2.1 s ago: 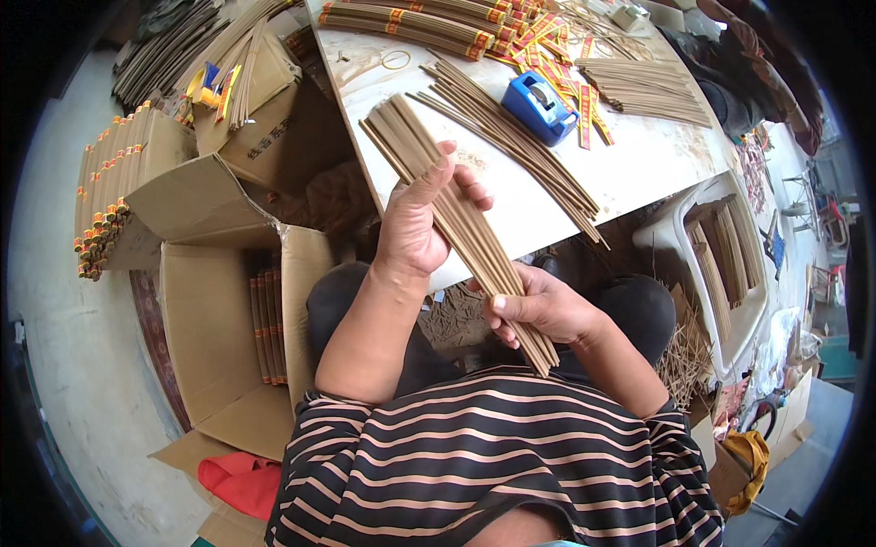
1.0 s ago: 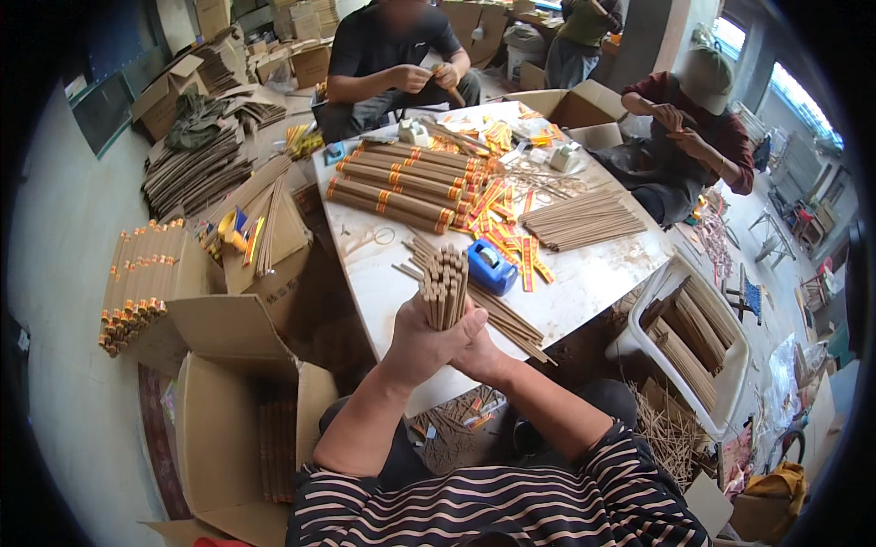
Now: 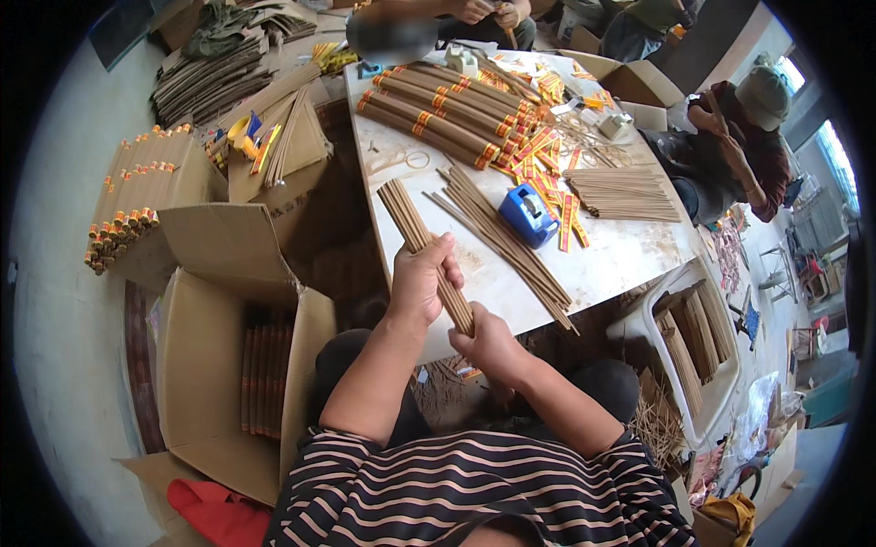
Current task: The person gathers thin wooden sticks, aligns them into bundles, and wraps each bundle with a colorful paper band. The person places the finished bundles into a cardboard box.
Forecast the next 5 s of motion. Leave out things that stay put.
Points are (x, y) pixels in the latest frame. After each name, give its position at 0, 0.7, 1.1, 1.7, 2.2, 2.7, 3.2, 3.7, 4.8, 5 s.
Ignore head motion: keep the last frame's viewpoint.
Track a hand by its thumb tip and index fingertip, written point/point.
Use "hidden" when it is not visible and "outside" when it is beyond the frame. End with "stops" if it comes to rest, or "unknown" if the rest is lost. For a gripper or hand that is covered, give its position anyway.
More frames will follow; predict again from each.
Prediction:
bundle of thin wooden sticks: (441, 278) (443, 296) (442, 290) (424, 274) (419, 273) (409, 272) (420, 283) (409, 277) (404, 274) (412, 275)
thin wooden stick: hidden hidden hidden hidden hidden (434, 277) (660, 379) hidden hidden hidden
thin wooden stick: hidden hidden hidden hidden hidden hidden hidden hidden (477, 306) (634, 343)
left hand: (450, 235)/(444, 247) (431, 225)/(429, 251) (440, 238)/(437, 262) (420, 228)/(422, 252) (414, 228)/(417, 253) (391, 221)/(398, 240) (393, 220)/(388, 245) (390, 228)/(392, 247) (366, 218)/(375, 237) (376, 217)/(375, 241)
right hand: (447, 333)/(456, 328) (447, 347)/(454, 342) (443, 339)/(455, 333) (462, 329)/(477, 323) (465, 325)/(474, 324) (518, 348)/(516, 336) (692, 425)/(693, 422) (482, 347)/(480, 337) (576, 360)/(575, 352) (669, 395)/(671, 391)

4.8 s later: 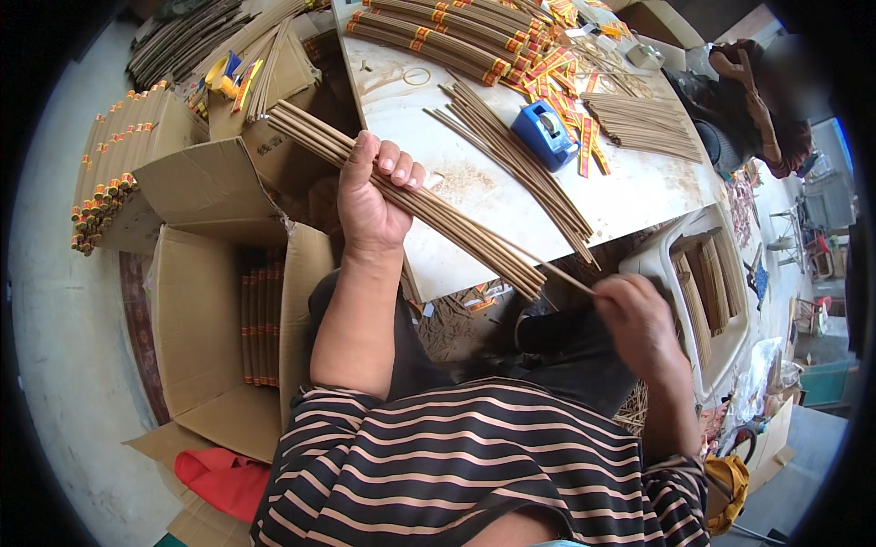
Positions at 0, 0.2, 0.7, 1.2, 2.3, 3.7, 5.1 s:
bundle of thin wooden sticks: (408, 197) (417, 198) (433, 206) (447, 222) (445, 232) (438, 219) (439, 222)
thin wooden stick: (493, 235) (657, 288) hidden hidden hidden hidden hidden
left hand: (360, 135)/(372, 156) (372, 133)/(372, 161) (400, 138)/(400, 168) (421, 147)/(429, 169) (423, 147)/(420, 165) (434, 149)/(425, 160) (429, 147)/(418, 157)
right hand: (603, 302)/(602, 293) (690, 350)/(691, 345) (640, 298)/(645, 280) (458, 288)/(467, 287) (444, 295)/(454, 294) (455, 264)/(475, 257) (442, 282)/(460, 280)

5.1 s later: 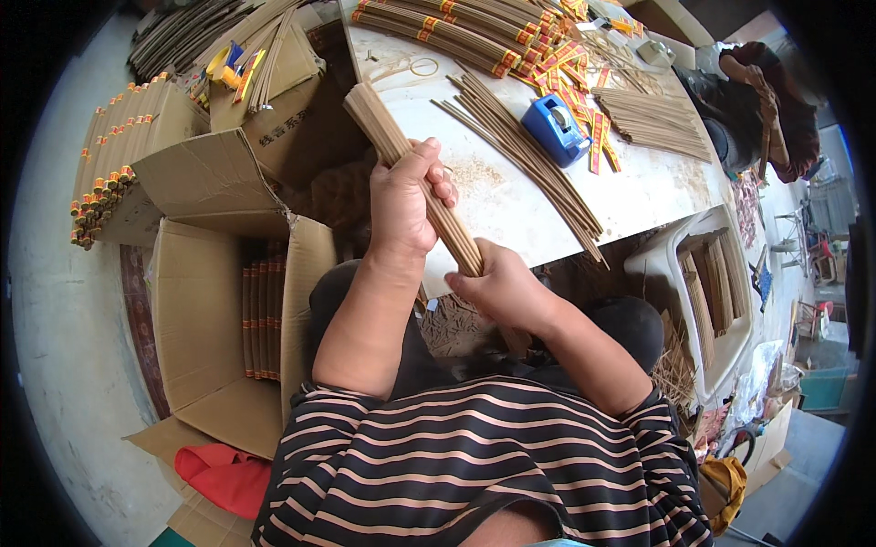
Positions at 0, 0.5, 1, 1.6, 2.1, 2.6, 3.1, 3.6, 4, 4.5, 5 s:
bundle of thin wooden sticks: (445, 219) (441, 212) (442, 201) (389, 184) (415, 193) (420, 205) (425, 208) (500, 143) (507, 163) (453, 87) (460, 161)
thin wooden stick: hidden hidden hidden (441, 192) (547, 165) (558, 169) stops
left hand: (435, 140)/(423, 151) (434, 142)/(426, 153) (445, 142)/(443, 171) (347, 123)/(362, 150) (402, 138)/(396, 161) (394, 128)/(388, 166) (416, 139)/(403, 163) (569, 167)/(543, 167) (579, 198)/(545, 194) (539, 94)/(503, 107) (540, 164)/(514, 159)
right hand: (447, 280)/(466, 278) (456, 270)/(476, 263) (449, 255)/(473, 246) (533, 246)/(539, 241) (503, 224)/(511, 207) (450, 275)/(468, 274) (435, 271)/(453, 271) (457, 217)/(453, 195) (460, 214)/(457, 186) (447, 215)/(464, 216) (456, 216)/(457, 191)

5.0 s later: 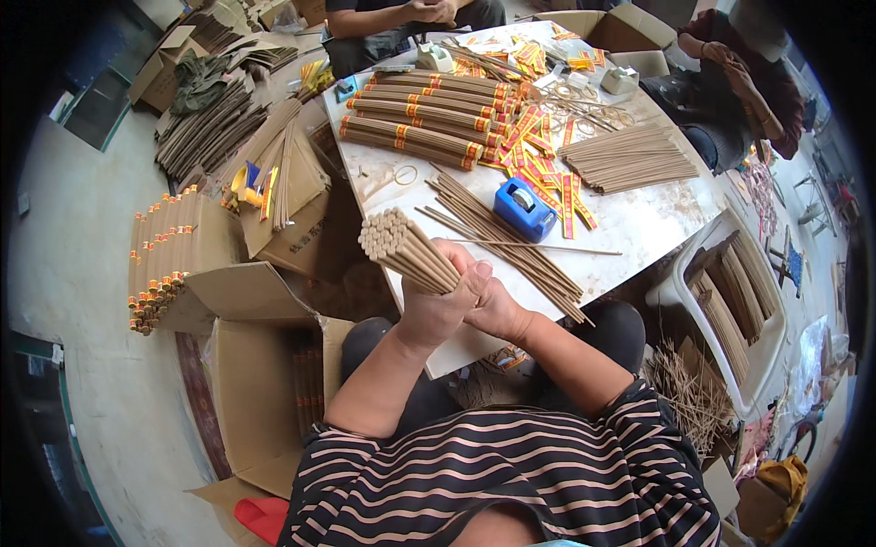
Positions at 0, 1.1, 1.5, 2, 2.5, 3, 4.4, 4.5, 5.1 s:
bundle of thin wooden sticks: (431, 271) (507, 280) (513, 285) (509, 272) (456, 265) (454, 265) (466, 272) (466, 272) (472, 290)
red and yellow paper band: (567, 206) (567, 206) (567, 206) (567, 206) (567, 206) (569, 201) (582, 196) (580, 189) (495, 307)
left hand: (482, 268)/(459, 271) (527, 314)/(509, 313) (528, 333)/(506, 320) (507, 324)/(490, 308) (472, 314)/(457, 314) (470, 315)/(456, 316) unknown
right hand: (445, 308)/(444, 287) (505, 226)/(491, 219) (527, 191)/(541, 220) (514, 190)/(518, 207) (561, 195)/(578, 200) (569, 189)/(574, 186) (577, 196)/(582, 196) (579, 196)/(583, 196) (508, 305)/(506, 306)

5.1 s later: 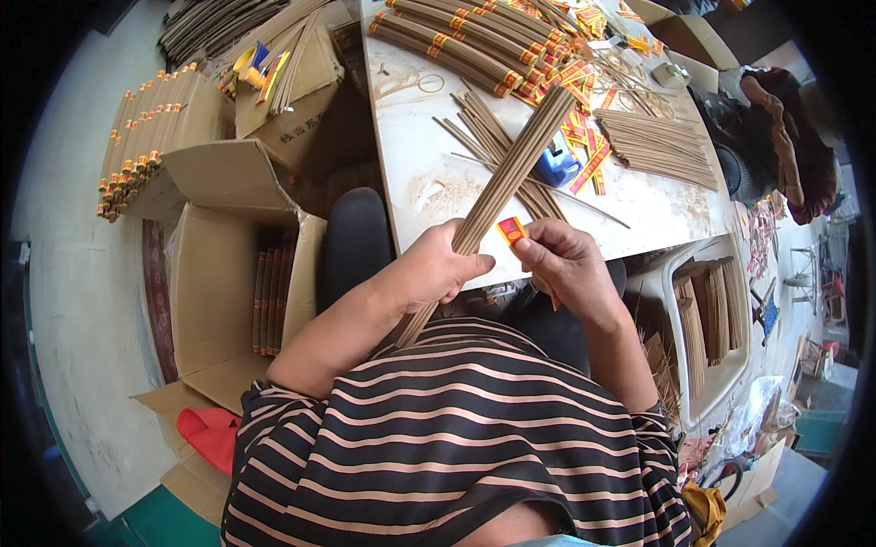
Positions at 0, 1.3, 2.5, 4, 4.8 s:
bundle of thin wooden sticks: (482, 216) (470, 231) (495, 250) (496, 243) (525, 281)
red and yellow paper band: (517, 238) (446, 249) (485, 275) (490, 278) (507, 311)
left hand: (496, 262)/(484, 252) (481, 268)/(472, 244) (468, 263)/(481, 294) (474, 274)/(473, 281) (499, 297)/(511, 323)
right hand: (520, 242)/(515, 242) (467, 239)/(477, 253) (482, 279)/(482, 295) (484, 283)/(502, 279) (508, 312)/(495, 297)

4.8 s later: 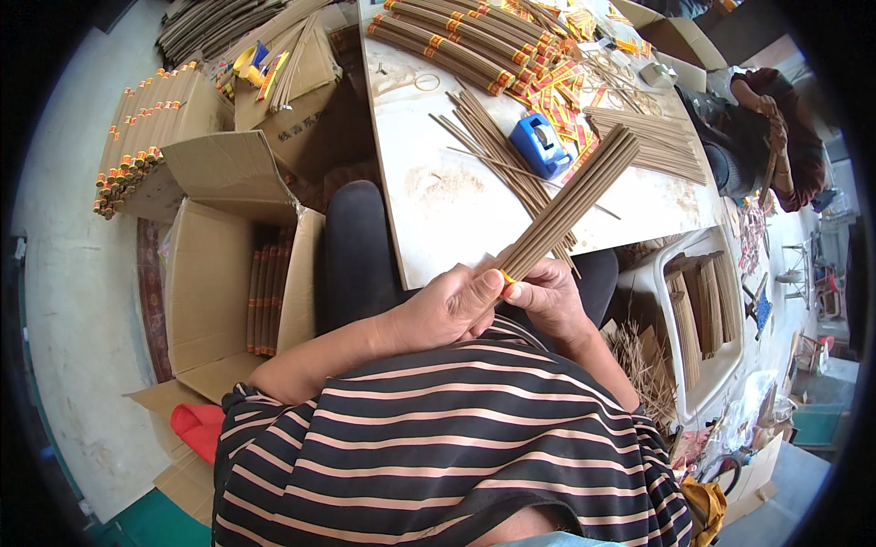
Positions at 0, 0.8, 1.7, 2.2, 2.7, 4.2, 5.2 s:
bundle of thin wooden sticks: (520, 260) (517, 251) (517, 234) (511, 219) (510, 213) (520, 212) (512, 195)
red and yellow paper band: (505, 278) (494, 271) (484, 258) (490, 240) (494, 233) (496, 237) (490, 225)
left hand: (496, 270)/(507, 303) (492, 264)/(487, 314) (488, 275)/(494, 217) (482, 268)/(481, 208) (489, 260)/(487, 200) (488, 232)/(492, 248) (483, 221)/(487, 238)
right hand: (504, 291)/(491, 278) (502, 269)/(500, 251) (496, 247)/(500, 233) (498, 221)/(500, 223) (497, 235)/(498, 218) (542, 131)/(544, 159) (521, 127)/(519, 158)

